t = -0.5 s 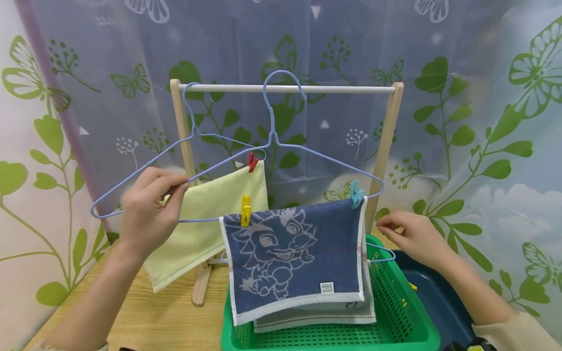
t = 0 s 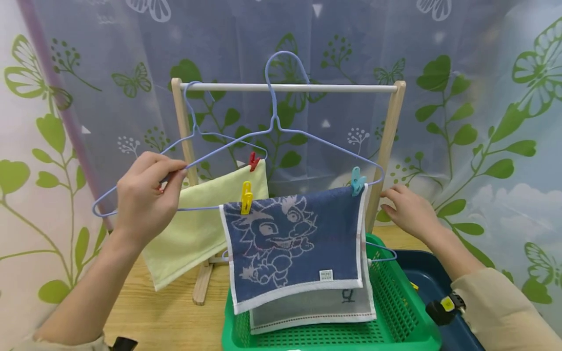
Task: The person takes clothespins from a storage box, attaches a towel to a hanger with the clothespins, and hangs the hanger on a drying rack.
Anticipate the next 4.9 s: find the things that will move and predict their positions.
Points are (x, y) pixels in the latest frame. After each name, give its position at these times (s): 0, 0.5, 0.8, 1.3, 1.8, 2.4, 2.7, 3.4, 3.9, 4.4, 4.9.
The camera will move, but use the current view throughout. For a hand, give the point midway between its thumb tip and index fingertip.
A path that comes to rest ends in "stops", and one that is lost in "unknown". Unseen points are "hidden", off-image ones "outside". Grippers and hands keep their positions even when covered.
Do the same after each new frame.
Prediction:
blue wire hanger: (275, 129) (274, 124) (272, 115) (275, 113) (279, 111) (307, 155) (310, 156) (312, 157) (320, 169) (325, 170) (324, 171)
navy cartoon towel: (295, 249) (294, 249) (292, 253) (284, 255) (276, 257) (288, 302) (283, 302) (278, 301) (276, 301) (295, 300) (287, 304)
yellow clothespin: (247, 198) (245, 194) (244, 186) (248, 184) (252, 181) (273, 216) (274, 217) (277, 218) (283, 228) (295, 234) (292, 235)
teal clothespin: (357, 181) (356, 178) (357, 176) (356, 173) (356, 169) (370, 216) (368, 216) (368, 215) (368, 223) (379, 220) (378, 221)
right hand: (377, 203) (394, 216) (416, 224) (492, 273) outside outside outside outside outside outside outside

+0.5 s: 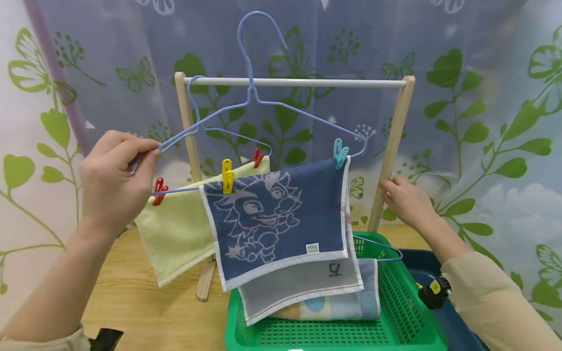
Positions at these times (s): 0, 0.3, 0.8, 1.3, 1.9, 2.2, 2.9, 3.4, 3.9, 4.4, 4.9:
blue wire hanger: (253, 101) (250, 92) (254, 90) (258, 88) (289, 133) (292, 134) (294, 135) (302, 147) stops
navy cartoon towel: (279, 226) (278, 232) (269, 236) (260, 239) (272, 282) (267, 282) (261, 281) (259, 282) (277, 278) (268, 283) (274, 272)
yellow clothespin: (227, 176) (226, 169) (230, 166) (234, 163) (258, 197) (259, 198) (262, 199) (268, 209) (280, 213) (278, 214) (272, 209)
teal clothespin: (339, 153) (340, 152) (339, 148) (339, 145) (353, 191) (352, 191) (351, 190) (352, 198) (362, 194) (361, 195) (368, 197)
right hand: (377, 190) (398, 197) (467, 236) (547, 287) (551, 290) (553, 281) outside outside stops

